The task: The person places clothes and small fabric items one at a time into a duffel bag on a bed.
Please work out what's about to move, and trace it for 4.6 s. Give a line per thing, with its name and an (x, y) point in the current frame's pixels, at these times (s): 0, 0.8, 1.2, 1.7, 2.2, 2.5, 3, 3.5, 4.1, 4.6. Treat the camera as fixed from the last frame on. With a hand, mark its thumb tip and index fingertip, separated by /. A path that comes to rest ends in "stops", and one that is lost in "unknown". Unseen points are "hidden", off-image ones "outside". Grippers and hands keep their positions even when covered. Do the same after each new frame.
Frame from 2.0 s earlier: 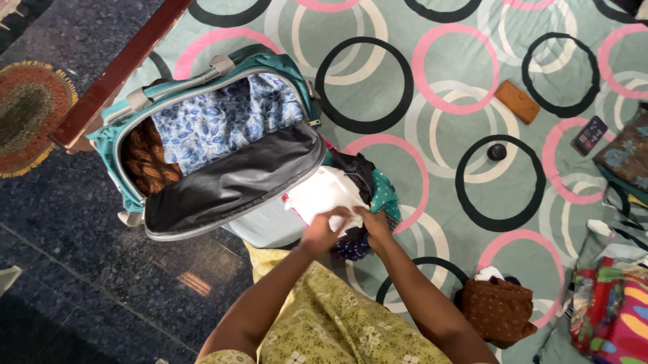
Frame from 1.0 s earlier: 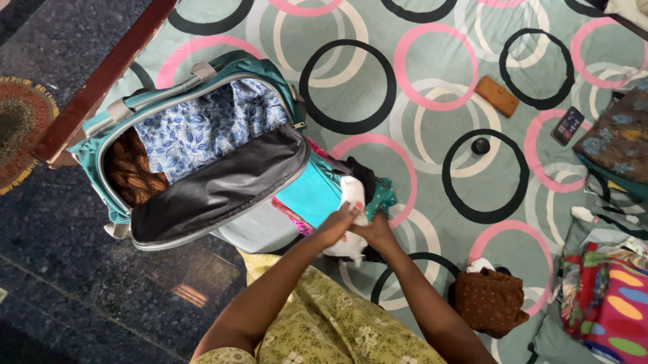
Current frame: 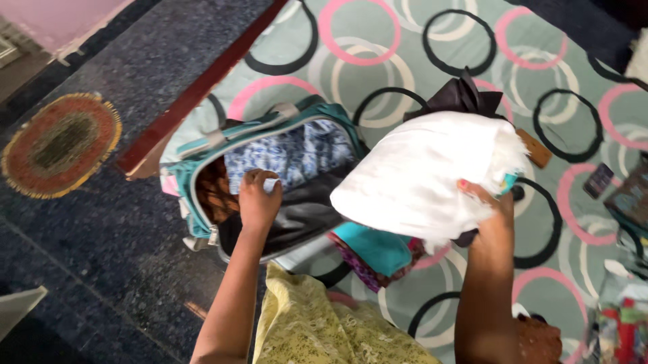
bundle of white, teal dotted and dark clothes: (430, 174) (271, 165) (260, 175) (248, 168) (244, 172) (248, 170) (247, 155) (260, 170) (249, 181) (250, 182)
left hand: (279, 182)/(276, 175) (203, 166)/(206, 169) (205, 145)/(210, 136) (201, 152)/(208, 139) (263, 210)/(250, 169) (263, 207)/(251, 171) (252, 201)/(261, 166) (266, 218)/(274, 216) (225, 207)/(226, 192) (230, 216)/(227, 192)
right hand: (463, 188)/(479, 150) (239, 191)/(245, 176) (216, 194)/(218, 187) (219, 186)/(215, 170) (243, 158)/(249, 137) (247, 152)/(248, 133) (286, 211)/(287, 204) (293, 220)/(291, 214) (265, 187)/(239, 156) (266, 193)/(250, 145)

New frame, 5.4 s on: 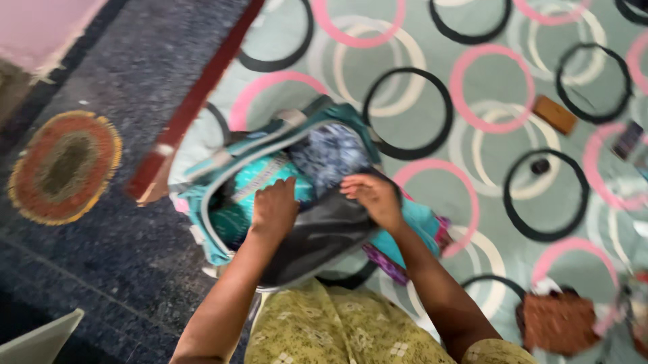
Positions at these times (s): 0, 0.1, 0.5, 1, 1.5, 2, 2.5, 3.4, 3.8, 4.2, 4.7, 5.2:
plain turquoise folded garment: (415, 229) (415, 229) (415, 229) (389, 221) (386, 224) (403, 244) (496, 245) (301, 182) (292, 175) (287, 174) (287, 173) (313, 167)
left hand: (293, 203)/(288, 187) (323, 202)/(326, 185) (417, 252)/(425, 230) (382, 267)/(378, 245) (370, 269)/(364, 249) (378, 263)/(365, 259) (399, 198)/(407, 191) (253, 203)/(250, 196) (250, 194)/(250, 188) (264, 200)/(244, 186) (321, 177)/(319, 153) (334, 180)/(350, 155)
right hand: (355, 188)/(347, 180) (392, 193)/(389, 182) (459, 236)/(457, 229) (409, 233)/(418, 208) (398, 221)/(401, 210) (408, 241)/(408, 212) (507, 257)/(498, 218) (344, 135)/(338, 134) (342, 154)/(336, 125) (339, 152)/(342, 123) (373, 194)/(375, 183) (387, 194)/(382, 181)

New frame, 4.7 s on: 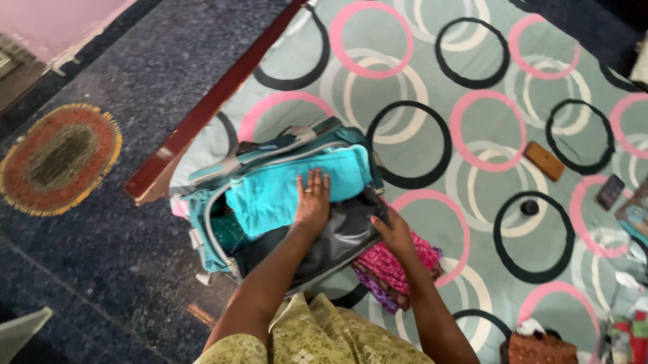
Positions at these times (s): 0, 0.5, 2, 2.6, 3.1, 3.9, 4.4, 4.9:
plain turquoise folded garment: (294, 190) (318, 188) (313, 186) stops
pink patterned folded garment: (390, 263) (390, 263) (390, 263) (390, 263) (391, 248) (390, 246) (386, 246) (433, 239)
left hand: (325, 198)/(326, 174) (337, 202)/(355, 180) (321, 218)/(308, 170) (382, 251)/(389, 232) (390, 280)/(405, 273) (388, 278)/(397, 269) (370, 282)/(376, 268) (357, 268)/(361, 256)
right hand: (375, 219)/(377, 209) (390, 221)/(386, 208) (385, 224)/(382, 210) (410, 267)/(410, 257) (410, 270)/(416, 257) (399, 268)/(427, 256) (402, 261)/(412, 249) (448, 243)/(450, 231)

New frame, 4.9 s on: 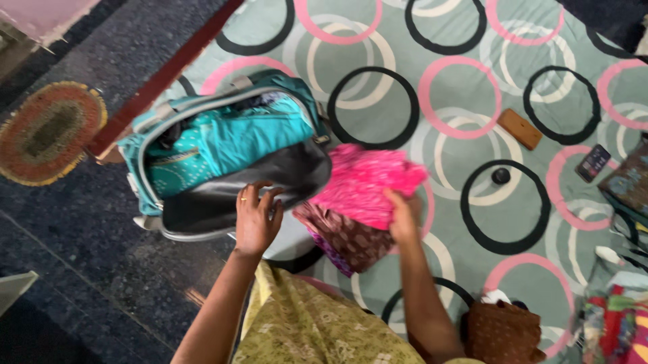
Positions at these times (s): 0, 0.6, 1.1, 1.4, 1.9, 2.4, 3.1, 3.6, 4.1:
pink patterned folded garment: (367, 184) (238, 84) (231, 136) (235, 125) (232, 130) (243, 126) (255, 133) (245, 118) (245, 125)
left hand: (278, 204)/(279, 190) (171, 144)/(204, 137) (191, 148)/(202, 143) (200, 143)/(195, 124) (208, 139)/(205, 137) (214, 128)/(207, 124) (222, 121)/(218, 117) (218, 128)/(181, 109) (239, 150)/(224, 122)
right hand: (387, 192)/(391, 181) (324, 107)/(327, 82) (289, 128)/(286, 124) (295, 115)/(301, 98) (238, 143)/(249, 113) (257, 120)/(271, 95) (288, 121)/(306, 101) (280, 144)/(291, 130) (311, 165)/(309, 158)

